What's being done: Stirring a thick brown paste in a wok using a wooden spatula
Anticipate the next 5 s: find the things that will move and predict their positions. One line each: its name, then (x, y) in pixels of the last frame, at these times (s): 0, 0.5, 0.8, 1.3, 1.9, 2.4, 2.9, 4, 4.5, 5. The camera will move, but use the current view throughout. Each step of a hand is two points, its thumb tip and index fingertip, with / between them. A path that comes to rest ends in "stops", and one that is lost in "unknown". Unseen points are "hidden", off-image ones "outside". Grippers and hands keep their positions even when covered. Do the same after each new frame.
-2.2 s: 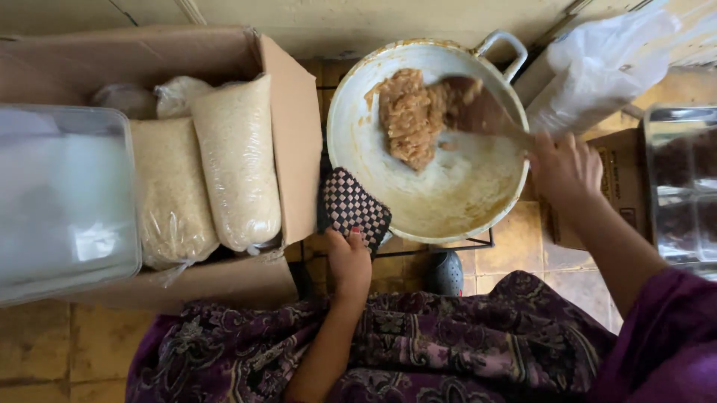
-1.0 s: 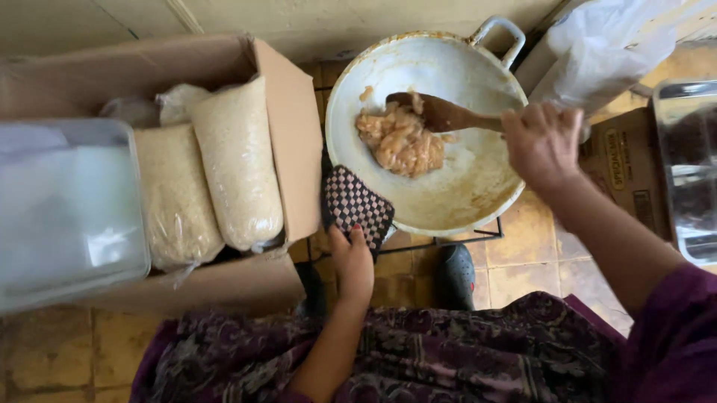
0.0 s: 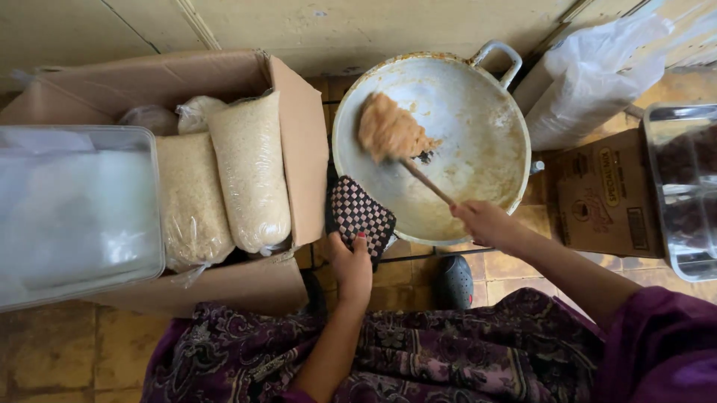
wooden spatula: (430, 185) (490, 172) (460, 170) (523, 184) (462, 97) (535, 126) (493, 145) (467, 180) stops
left hand: (358, 235)/(345, 233) (363, 236)/(344, 234) (361, 234)/(343, 234) (356, 235)/(342, 232) (357, 238)/(341, 233) (357, 237)/(341, 232) (356, 238)/(343, 232) (360, 236)/(344, 231) (360, 242)/(345, 236) (360, 258)/(345, 244)
right hand: (452, 207)/(457, 219) (509, 174)/(502, 211) (479, 202)/(487, 200) (544, 203)/(565, 202) (497, 97)/(488, 87) (576, 142)/(581, 123) (550, 160)/(525, 144) (483, 183)/(477, 197) (487, 200)/(503, 204) (489, 204)/(490, 202)

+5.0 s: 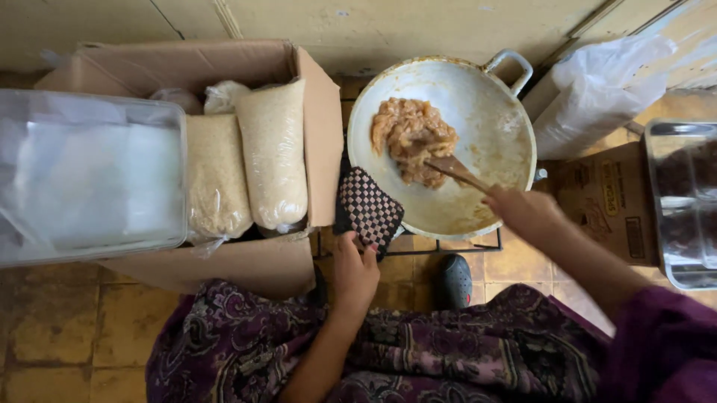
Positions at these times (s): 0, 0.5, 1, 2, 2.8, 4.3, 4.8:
wooden spatula: (470, 179) (452, 180) (537, 191) (506, 121) (441, 95) (426, 91) (412, 118)
right hand: (495, 202)/(495, 200) (476, 196)/(488, 204) (560, 201)/(570, 200) (528, 133)/(534, 123) (500, 95)/(474, 80) (418, 78)/(433, 77) (413, 104)/(414, 102)

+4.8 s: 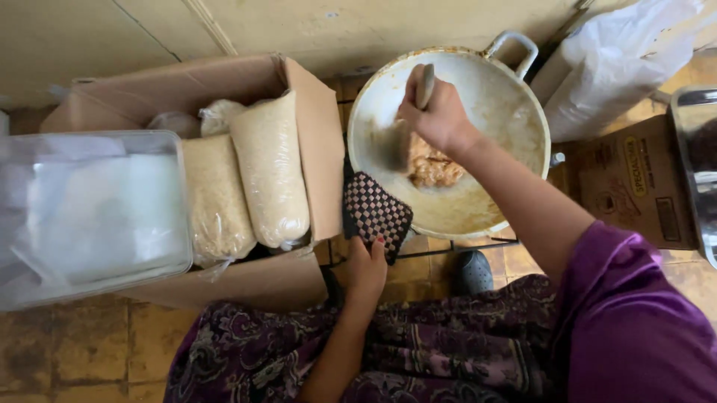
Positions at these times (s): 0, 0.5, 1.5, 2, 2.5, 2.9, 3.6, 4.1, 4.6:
wooden spatula: (411, 118) (443, 151) (484, 145) (467, 137) (482, 133) (491, 122) (513, 135) (463, 143) (451, 126)
right hand: (411, 103)/(411, 100) (431, 151)/(431, 145) (481, 150)/(473, 148) (471, 146)/(461, 142) (476, 139)/(472, 134) (483, 125)/(481, 122) (510, 138)/(503, 130) (461, 145)/(461, 140) (446, 130)/(443, 123)

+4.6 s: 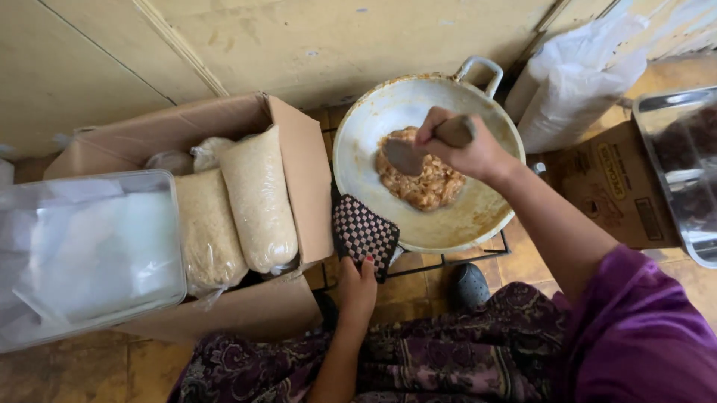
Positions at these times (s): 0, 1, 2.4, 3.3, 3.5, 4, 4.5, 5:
wooden spatula: (425, 146) (459, 126) (455, 173) (441, 151) (439, 153) (430, 143) (447, 131) (463, 134)
right hand: (421, 150)/(416, 144) (454, 132)/(454, 127) (452, 173)/(458, 174) (435, 152)/(431, 144) (435, 148)/(434, 143) (433, 146)/(429, 136) (446, 136)/(440, 128) (464, 128)/(461, 123)

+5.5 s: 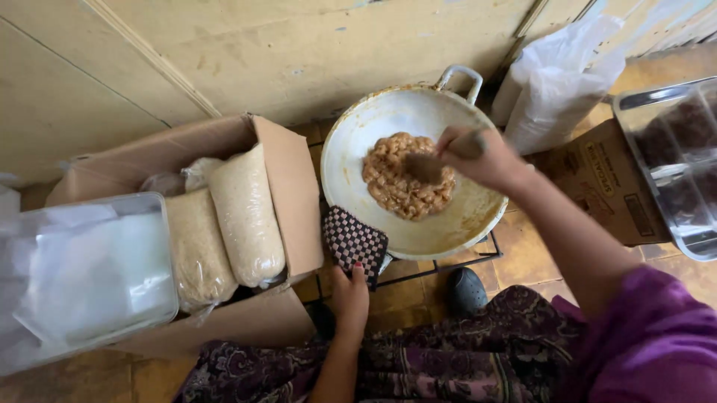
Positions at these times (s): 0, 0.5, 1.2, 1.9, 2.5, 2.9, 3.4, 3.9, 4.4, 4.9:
wooden spatula: (444, 159) (459, 170) (455, 172) (488, 144) (455, 154) (425, 159) (421, 173) (409, 155) (410, 150) (435, 128)
right hand: (445, 158)/(448, 159) (454, 173)/(457, 176) (459, 170)/(455, 171) (486, 144)/(481, 142) (449, 154)/(444, 147) (425, 161)/(419, 154) (416, 171)/(414, 169) (409, 160)/(402, 150) (413, 151)/(409, 148) (433, 128)/(429, 125)

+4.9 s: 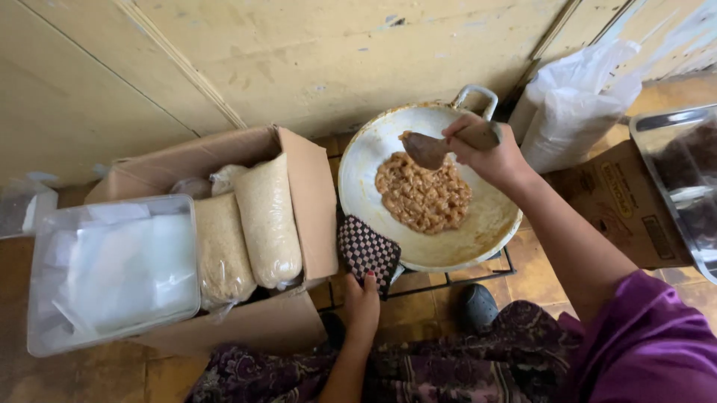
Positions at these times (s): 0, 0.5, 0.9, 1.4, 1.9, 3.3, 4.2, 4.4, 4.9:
wooden spatula: (449, 144) (458, 149) (478, 157) (488, 168) (482, 186) (423, 179) (461, 169) (461, 178) (456, 163)
right hand: (447, 144)/(444, 141) (458, 146)/(456, 144) (478, 153)/(472, 156) (489, 170)/(482, 168) (486, 180)/(477, 180) (429, 183)/(419, 177) (461, 153)/(471, 155) (461, 154)/(484, 142) (450, 153)/(472, 139)

